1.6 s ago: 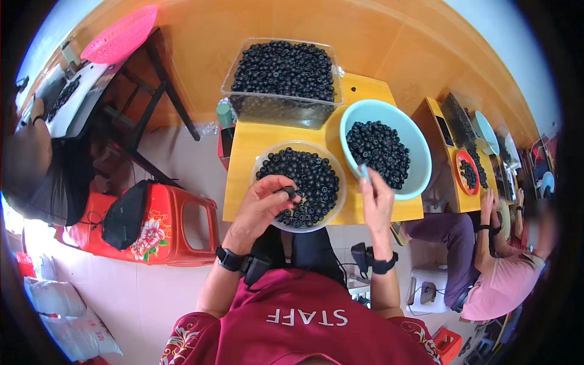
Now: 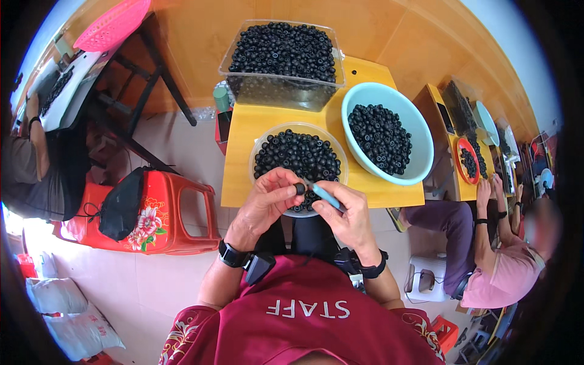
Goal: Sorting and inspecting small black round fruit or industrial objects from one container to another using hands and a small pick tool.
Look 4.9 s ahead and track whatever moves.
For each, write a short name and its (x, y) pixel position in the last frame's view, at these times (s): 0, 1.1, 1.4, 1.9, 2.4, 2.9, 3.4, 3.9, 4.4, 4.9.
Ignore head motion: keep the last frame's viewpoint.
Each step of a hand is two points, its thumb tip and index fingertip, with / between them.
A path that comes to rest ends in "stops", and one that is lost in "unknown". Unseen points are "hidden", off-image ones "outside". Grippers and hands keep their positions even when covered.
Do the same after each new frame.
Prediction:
small light-blue craft knife: (323, 194) (336, 188) (314, 212) (378, 141) (375, 144) (376, 143) (383, 152) (327, 192) (322, 194) (337, 170)
small black bead: hidden hidden hidden hidden hidden hidden (298, 177) (303, 181) (304, 185) (300, 203)
left hand: (292, 189)/(293, 180) (296, 199)/(295, 190) (303, 207)/(303, 198) (283, 180)/(283, 175) (293, 183)/(296, 177) (291, 186)/(297, 176) (296, 182)/(295, 168) (297, 181)/(302, 170) (297, 183)/(299, 176) (292, 200)/(293, 193)
right hand: (316, 202)/(319, 189) (324, 195)/(328, 184) (303, 216)/(307, 201) (375, 146)/(378, 139) (372, 151)/(373, 149) (373, 150)/(375, 152) (376, 154)/(377, 153) (323, 199)/(325, 184) (317, 200)/(320, 184) (336, 178)/(338, 169)

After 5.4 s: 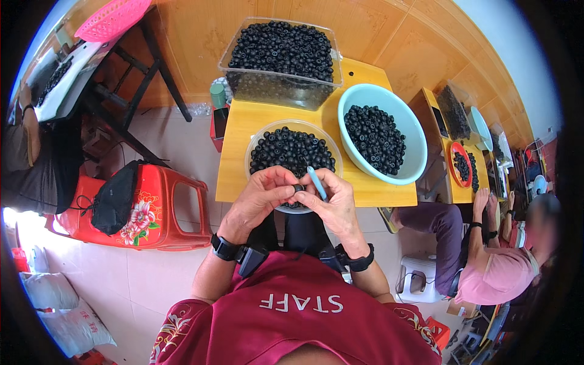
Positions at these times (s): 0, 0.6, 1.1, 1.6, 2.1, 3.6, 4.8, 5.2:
small light-blue craft knife: (316, 182) (318, 208) (373, 141) (379, 144) (314, 186) (318, 189) (377, 147) (379, 147)
small black bead: (298, 189) (306, 202) hidden hidden hidden hidden hidden hidden
small black bead: hidden hidden hidden (300, 165) (294, 173) (300, 202) hidden hidden
left hand: (291, 190)/(292, 180) (303, 202)/(302, 196) (301, 165)/(304, 155) (300, 170)/(304, 157) (288, 175)/(291, 164) (294, 200)/(294, 193) (305, 171)/(314, 163) (308, 171)/(311, 165)
right hand: (296, 194)/(301, 183) (306, 209)/(311, 200) (366, 148)/(371, 139) (369, 149)/(370, 142) (315, 193)/(315, 177) (305, 202)/(306, 198) (371, 152)/(371, 148) (372, 151)/(370, 149)

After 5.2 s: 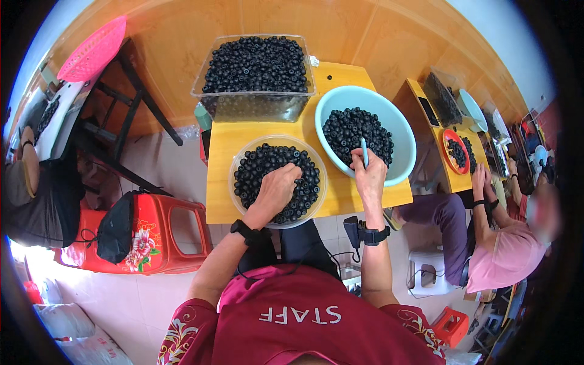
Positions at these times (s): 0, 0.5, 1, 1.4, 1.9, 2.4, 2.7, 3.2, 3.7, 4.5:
small light-blue craft knife: (364, 151) (348, 171) (293, 206) (291, 205) (311, 189) (298, 197) (306, 215) (359, 147) (364, 149) (298, 212)
small black bead: hidden (283, 183) (276, 195) (275, 197) (273, 207) (282, 217) hidden hidden hidden hidden
left hand: (295, 184)/(297, 177) (283, 188)/(283, 179) (270, 198)/(271, 186) (267, 197)/(269, 190) (268, 208)/(268, 201) (277, 216)/(276, 208) (289, 214)/(290, 210) (287, 183)/(290, 174) (287, 184)/(288, 177) (273, 200)/(276, 191)
right hand: (357, 156)/(355, 154) (342, 177)/(341, 169) (294, 213)/(292, 196) (293, 212)/(291, 196) (306, 194)/(307, 180) (284, 216)/(286, 206) (292, 219)/(296, 211) (355, 152)/(359, 144) (357, 155)/(359, 152) (297, 217)/(296, 206)

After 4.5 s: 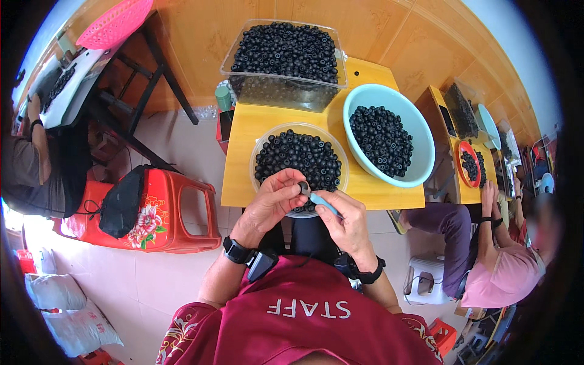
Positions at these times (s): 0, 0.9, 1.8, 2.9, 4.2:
small light-blue craft knife: (320, 202) (317, 199) (314, 188) (392, 166) (312, 190)
small black bead: (303, 187) (301, 190) (299, 204) hidden hidden
left hand: (297, 187)/(300, 178) (292, 189)/(294, 183) (293, 203)/(293, 196) (306, 158)/(311, 150) (289, 177)/(295, 169)
right hand: (319, 206)/(318, 195) (316, 205)/(316, 192) (300, 204)/(303, 196) (386, 165)/(388, 163) (314, 199)/(313, 182)

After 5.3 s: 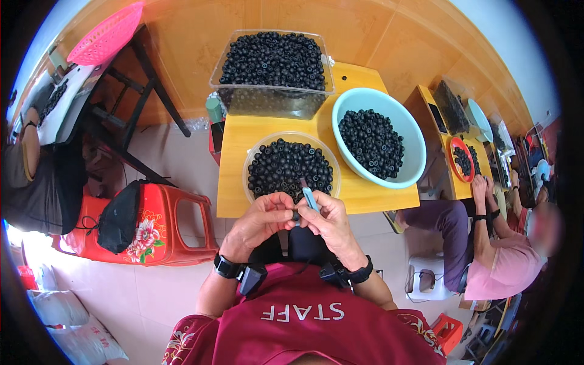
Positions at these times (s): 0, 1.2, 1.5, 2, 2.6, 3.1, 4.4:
small light-blue craft knife: (309, 197) (380, 154) (381, 154) (327, 192) (310, 204) (309, 202) (309, 199)
small black bead: hidden hidden hidden (292, 192) (296, 195) (295, 195) (296, 204)
left hand: (289, 212)/(289, 206) (307, 190)/(310, 183) (306, 194)/(308, 186) (287, 192)/(292, 184) (288, 194)/(293, 185) (288, 194)/(289, 189) (289, 206)/(288, 199)
right hand: (298, 216)/(301, 207) (374, 158)/(375, 157) (374, 157)/(375, 157) (330, 198)/(325, 189) (311, 212)/(310, 195) (311, 210)/(310, 193) (292, 212)/(295, 198)

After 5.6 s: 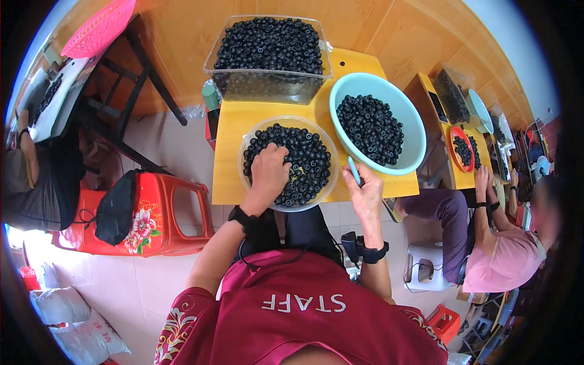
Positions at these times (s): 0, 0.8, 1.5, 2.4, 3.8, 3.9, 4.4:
small light-blue craft knife: (353, 170) (330, 183) (307, 186) (314, 180) (347, 174) (345, 176) (330, 183)
small black bead: hidden (286, 170) (289, 178) (295, 183) hidden hidden hidden
left hand: (287, 165)/(286, 155) (283, 170)/(286, 162) (281, 177)/(283, 170) (287, 182)/(287, 173) (280, 181)/(287, 173) (281, 180)/(288, 172) (279, 168)/(285, 159)
right hand: (346, 172)/(346, 168) (323, 187)/(323, 183) (306, 194)/(307, 183) (295, 193)/(299, 179) (339, 177)/(342, 170) (339, 180)/(341, 174) (324, 187)/(324, 184)

